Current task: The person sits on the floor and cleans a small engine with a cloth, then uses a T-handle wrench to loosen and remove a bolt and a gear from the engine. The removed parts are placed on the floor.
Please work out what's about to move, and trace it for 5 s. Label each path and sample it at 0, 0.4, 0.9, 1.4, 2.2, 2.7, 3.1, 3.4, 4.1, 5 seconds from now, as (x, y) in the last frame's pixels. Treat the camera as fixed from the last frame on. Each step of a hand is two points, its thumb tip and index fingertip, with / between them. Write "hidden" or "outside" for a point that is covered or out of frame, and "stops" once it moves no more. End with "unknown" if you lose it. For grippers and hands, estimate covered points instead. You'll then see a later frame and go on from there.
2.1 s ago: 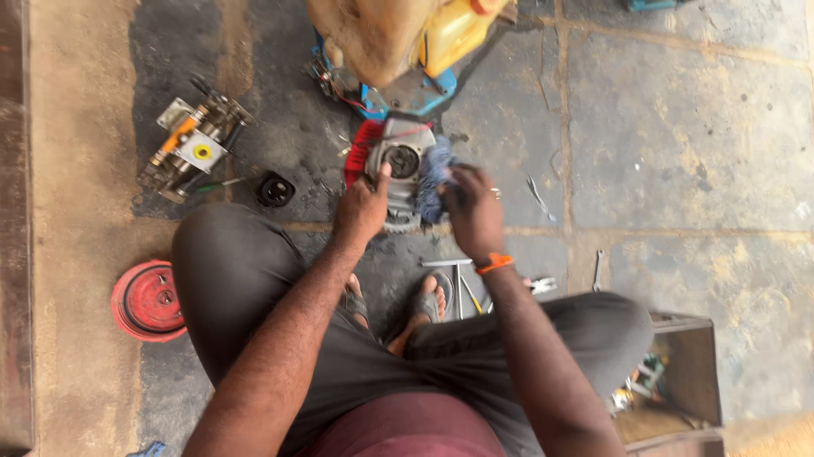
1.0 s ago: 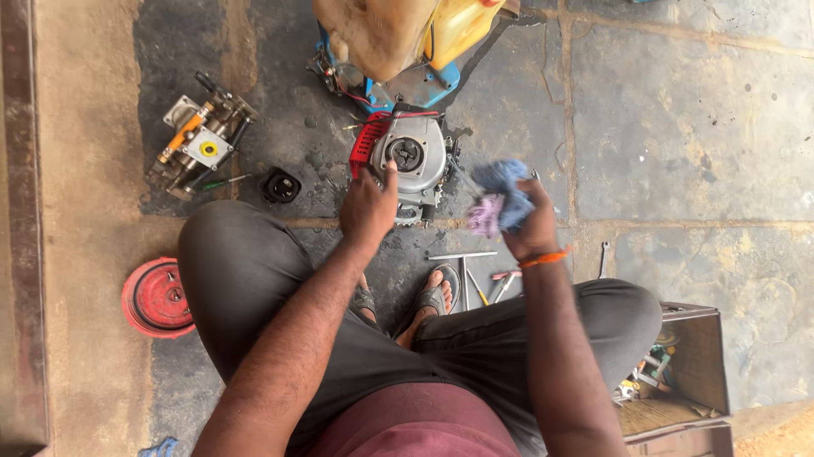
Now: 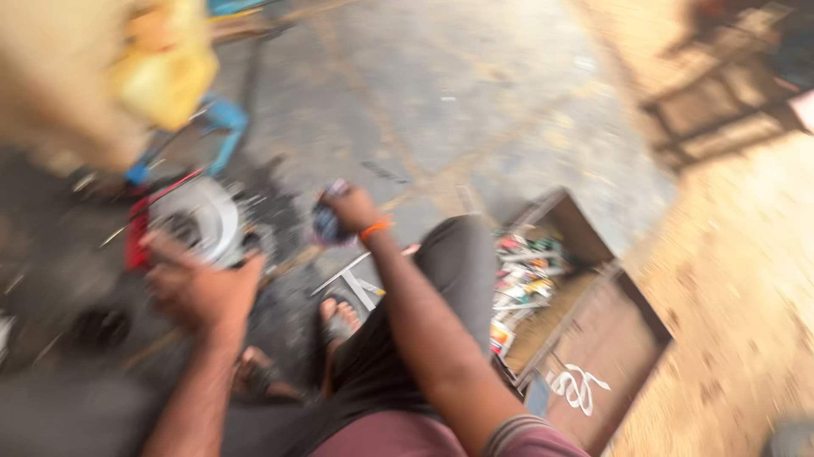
blue and pink cleaning rag: (331, 220) (353, 232) (378, 245) stops
small silver engine with red cover: (193, 226) (243, 213) (260, 209) (204, 246) (190, 229) (225, 206) (192, 228) (190, 226) (175, 229) (179, 225)
small teal T-handle key: hidden hidden hidden hidden hidden hidden hidden hidden (246, 143) (186, 169)
left hand: (258, 258)/(147, 238) (276, 263)/(211, 203) (271, 264)/(216, 192) (216, 314)/(157, 247) (187, 282)/(156, 299) (212, 230)/(167, 195) (161, 234)/(139, 207) (193, 221)/(116, 217) (191, 219)/(120, 219) (186, 229)/(147, 205)
right hand: (335, 212)/(327, 191) (368, 210)/(384, 201) (375, 174)/(372, 171) (446, 239)/(452, 211) (495, 288)/(495, 287) (508, 277)/(500, 284) (486, 290)/(480, 289) (515, 282)/(512, 277) (242, 161)/(239, 158) (184, 190)/(185, 184)

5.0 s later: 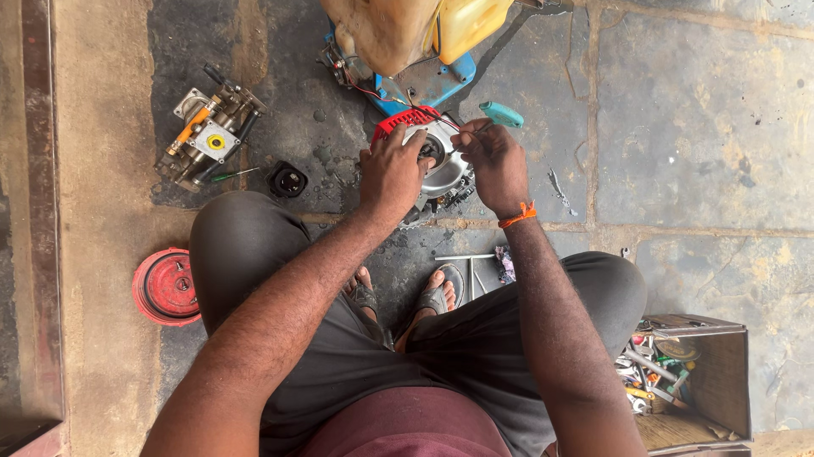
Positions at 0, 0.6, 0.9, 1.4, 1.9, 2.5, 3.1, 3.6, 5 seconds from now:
small teal T-handle key: (487, 123) (467, 129) (470, 130) (477, 135) (478, 124) stops
left hand: (433, 165)/(419, 132) (424, 165)/(427, 137) (421, 166)/(429, 137) (430, 168)/(422, 138) (433, 214)/(394, 127) (412, 219)/(371, 148) (425, 203)/(395, 144) (421, 211)/(387, 138) (432, 194)/(391, 123)
right hand: (464, 137)/(464, 132) (451, 148)/(449, 143) (448, 151)/(450, 144) (452, 152)/(456, 147) (538, 179)/(553, 147) (490, 357)/(491, 357) (497, 310)/(507, 309) (503, 323)/(507, 316) (756, 271)/(777, 290)

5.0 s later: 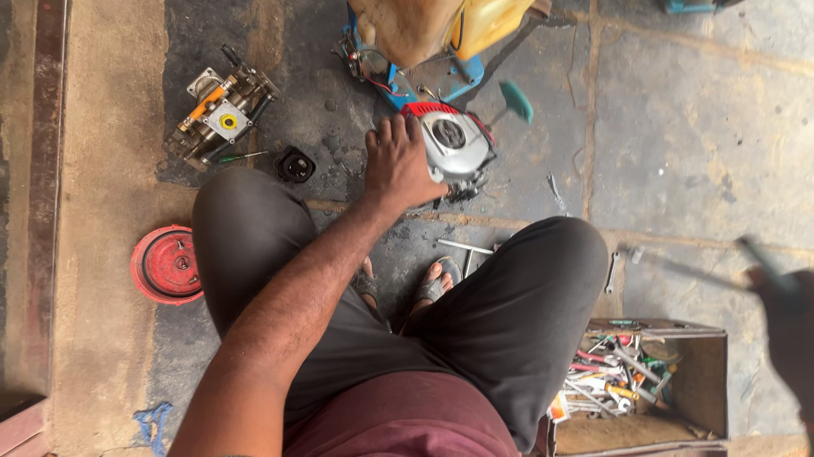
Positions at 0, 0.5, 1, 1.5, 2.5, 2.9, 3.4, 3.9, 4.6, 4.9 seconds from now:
small silver engine with red cover: (450, 146) (444, 180) (440, 164) (440, 161) (443, 159) (442, 148) (435, 165) (442, 165) (450, 156) (449, 153)
long T-handle socket wrench: (719, 279) (700, 176) (576, 112) (550, 83) (518, 79) (497, 59) (540, 93) (518, 81) (542, 71) (532, 83)
left hand: (442, 190)/(408, 116) (423, 223)/(411, 145) (428, 216)/(400, 139) (434, 215)/(394, 139) (424, 203)/(399, 133) (421, 208)/(400, 132) (422, 212)/(397, 141) (427, 209)/(401, 140) (437, 206)/(408, 134) (435, 201)/(407, 131)
right hand: (742, 284)/(759, 303) (744, 174)/(747, 196) (620, 44)/(637, 79) (595, 1)/outside (549, 2)/(573, 8) (456, 55)/(528, 15) (587, 37)/(567, 22) outside outside outside

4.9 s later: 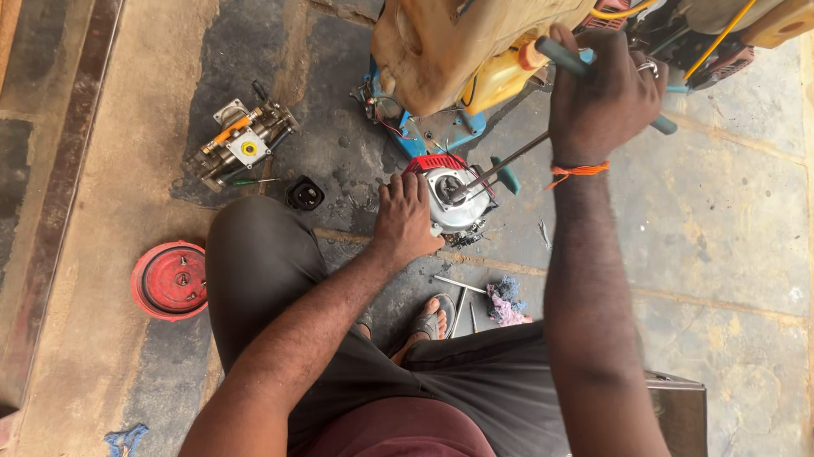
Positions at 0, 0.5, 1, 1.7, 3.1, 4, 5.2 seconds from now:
long T-handle socket wrench: (537, 141) (535, 128) (554, 146) (539, 135) (526, 127) (547, 111) (538, 115)
right hand: (559, 35)/(580, 41) (671, 56)/(604, 24) (580, 82)/(553, 52) (635, 55)/(606, 47) (549, 52)/(532, 24) (695, 11)/(632, 55) (612, 31)/(604, 42)

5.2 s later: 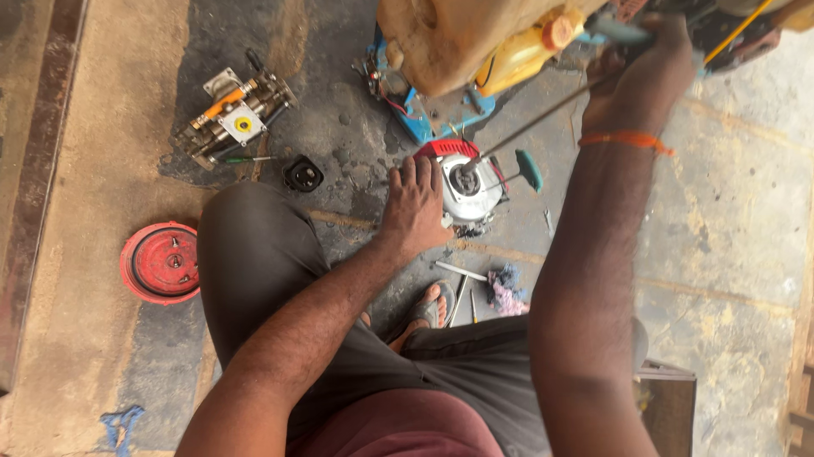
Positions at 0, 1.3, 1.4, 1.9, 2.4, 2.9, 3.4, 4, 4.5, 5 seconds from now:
long T-handle socket wrench: (560, 104) (561, 86) (560, 107) (566, 124) (559, 101) (552, 107) (547, 89) (546, 117) (572, 111) (554, 113)
left hand: (448, 230)/(429, 158) (437, 230)/(427, 165) (433, 230)/(426, 164) (432, 240)/(428, 170) (447, 227)/(426, 157) (439, 230)/(428, 157) (444, 232)/(425, 156) (437, 236)/(428, 163) (442, 237)/(429, 163) (445, 231)/(431, 163)
right hand: (656, 11)/(644, 23) outside (643, 8)/(645, 14) (632, 50)/(619, 42) (587, 22)/(632, 8) (539, 70)/(608, 3) (639, 7)/(586, 23) (631, 26)/(628, 33) (618, 52)/(597, 67) (566, 48)/(636, 44)

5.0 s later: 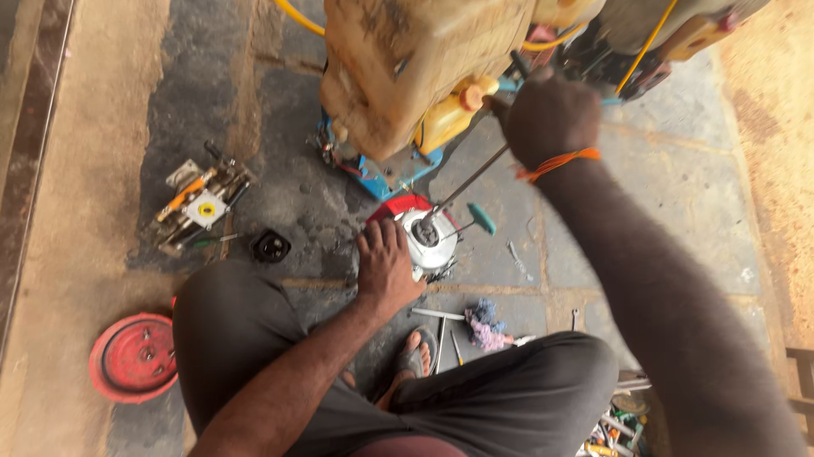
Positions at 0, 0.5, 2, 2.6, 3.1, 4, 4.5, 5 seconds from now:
long T-handle socket wrench: (491, 161) (483, 168) (497, 202) (489, 158) (494, 170) (498, 153) stops
right hand: (487, 108)/(544, 97) (481, 155)/(525, 107) (526, 166)/(501, 144) (492, 90)/(538, 71) (506, 76)/(534, 99) (613, 120)/(540, 98) (590, 81)/(569, 89) (526, 112)/(516, 107)

